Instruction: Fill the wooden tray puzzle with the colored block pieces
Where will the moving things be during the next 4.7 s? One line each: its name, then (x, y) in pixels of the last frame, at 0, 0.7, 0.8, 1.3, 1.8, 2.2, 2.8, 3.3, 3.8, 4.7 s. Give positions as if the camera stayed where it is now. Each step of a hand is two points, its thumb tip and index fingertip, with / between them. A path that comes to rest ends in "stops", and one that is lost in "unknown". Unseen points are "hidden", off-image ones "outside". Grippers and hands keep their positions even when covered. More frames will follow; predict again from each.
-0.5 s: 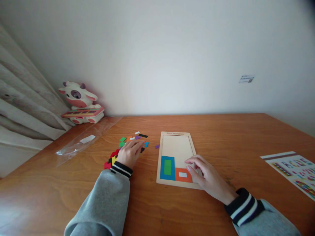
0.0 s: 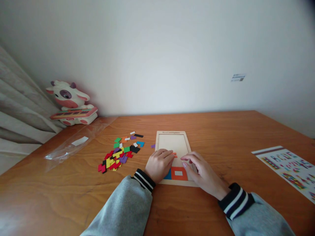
orange L-shaped block: (124, 140) (124, 140) (124, 140) (125, 142) (125, 144) (125, 144) (150, 149) (182, 156) (185, 155) (180, 161)
small white rectangular block: (127, 139) (127, 139) (127, 139) (127, 139) (130, 145) stops
left hand: (173, 159)/(176, 158) (175, 169)/(177, 166) (174, 167)/(175, 164) (127, 142)/(127, 139) (130, 145)/(128, 142) (130, 147)/(127, 140) (174, 169)/(177, 166) (170, 165)/(171, 157) (173, 172)/(176, 165) (173, 173)/(176, 166)
right hand: (184, 163)/(181, 162) (184, 164)/(181, 161) (184, 165)/(181, 162) (185, 165)/(182, 161) (186, 165)/(182, 160) (185, 165)/(182, 161) (183, 171)/(179, 164) (189, 160)/(187, 158) (190, 159)/(182, 153) (186, 165)/(179, 152)

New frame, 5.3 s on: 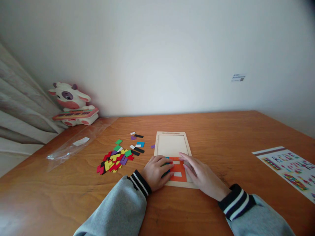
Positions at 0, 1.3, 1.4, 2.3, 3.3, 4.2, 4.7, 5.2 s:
small white rectangular block: (132, 147) hidden hidden (132, 145) hidden (185, 157) (178, 157) (176, 161)
left hand: (174, 173)/(175, 167) (133, 146)/(133, 146) (133, 146)/(135, 145) (130, 146)/(134, 140) (154, 152)/(155, 150) (177, 173)/(178, 165) (174, 170)/(176, 157) (175, 172)/(178, 161)
right hand: (186, 166)/(178, 155) (186, 166)/(180, 156) (186, 167)/(180, 156) (186, 166)/(180, 156) (186, 166)/(180, 157) (188, 160)/(188, 160) (182, 159)/(179, 158) (180, 161)/(176, 160)

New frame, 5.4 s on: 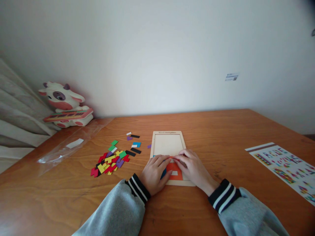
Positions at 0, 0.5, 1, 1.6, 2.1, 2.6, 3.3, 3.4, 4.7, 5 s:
long black bar block: (130, 153) (130, 153) (130, 153) (130, 153) (130, 153) (132, 153) (135, 153) (134, 154) (173, 169) (186, 161)
small white rectangular block: (134, 146) (134, 146) (134, 146) (134, 146) (134, 146) (136, 146) (139, 145) stops
left hand: (171, 171)/(174, 160) (171, 173)/(174, 163) (172, 174)/(174, 164) (172, 175)/(174, 166) (172, 174)/(176, 165) (142, 151)/(139, 148) (141, 153)/(138, 147) (142, 154)/(138, 146) (171, 178)/(171, 158) (168, 174)/(167, 157)
right hand: (176, 160)/(173, 159) (178, 165)/(173, 164) (179, 166)/(171, 159) (179, 166)/(170, 160) (189, 153)/(185, 149) (186, 156)/(182, 151) (186, 156)/(184, 151) (186, 156)/(183, 151) (173, 159)/(171, 155) (184, 153)/(183, 151)

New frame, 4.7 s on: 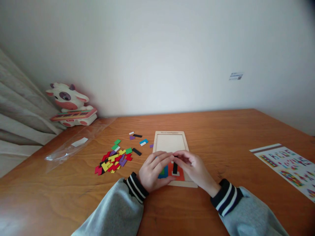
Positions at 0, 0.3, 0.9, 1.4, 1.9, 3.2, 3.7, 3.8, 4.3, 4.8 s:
long black bar block: (175, 168) (188, 160) (186, 171) (186, 171) (185, 172) stops
long black bar block: (137, 151) (137, 151) (137, 151) (137, 151) (137, 151) (137, 152) (164, 165) (173, 176) (189, 156) (189, 160)
left hand: (173, 177)/(173, 158) (170, 174)/(169, 156) (170, 175)/(169, 158) (170, 174)/(168, 158) (171, 174)/(168, 159) (142, 154)/(138, 147) (167, 171)/(165, 155) (176, 183)/(177, 166) (170, 171)/(166, 155) (172, 177)/(168, 158)
right hand: (175, 158)/(173, 155) (186, 153)/(185, 151) (184, 161)/(181, 160) (183, 174)/(180, 158) (185, 176)/(181, 163) (186, 154)/(184, 153) (182, 158)/(178, 156) (176, 170)/(171, 164) (186, 155)/(189, 149) (186, 157)/(187, 154)

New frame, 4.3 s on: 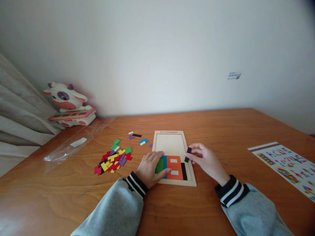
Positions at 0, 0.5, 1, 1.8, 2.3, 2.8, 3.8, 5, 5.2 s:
long black bar block: (188, 155) (188, 159) (187, 165) (188, 172) stops
green square block: hidden hidden hidden hidden hidden hidden (138, 150) (184, 156) (183, 157)
left hand: (170, 170)/(166, 154) (171, 176)/(168, 157) (171, 175)/(167, 158) (171, 175)/(167, 158) (171, 174)/(167, 158) (134, 151)/(138, 146) (139, 150)/(141, 148) (163, 166)/(169, 165) (164, 167)/(169, 166)
right hand: (185, 153)/(188, 148) (185, 156)/(186, 152) (185, 157)/(185, 156) (186, 157)/(188, 164) (184, 159)/(184, 164) (186, 155)/(184, 158) (187, 153)/(184, 153) (184, 154)/(182, 154) (183, 154)/(182, 154)

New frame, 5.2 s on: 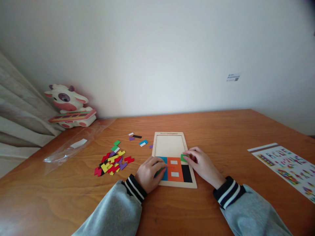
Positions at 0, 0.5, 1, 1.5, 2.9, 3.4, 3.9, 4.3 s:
green square block: (184, 158) (184, 162) (184, 161) (184, 163) stops
left hand: (164, 168)/(169, 167) (160, 163)/(165, 160) (157, 160)/(161, 157) (161, 162)/(161, 156) (143, 148)/(143, 145) stops

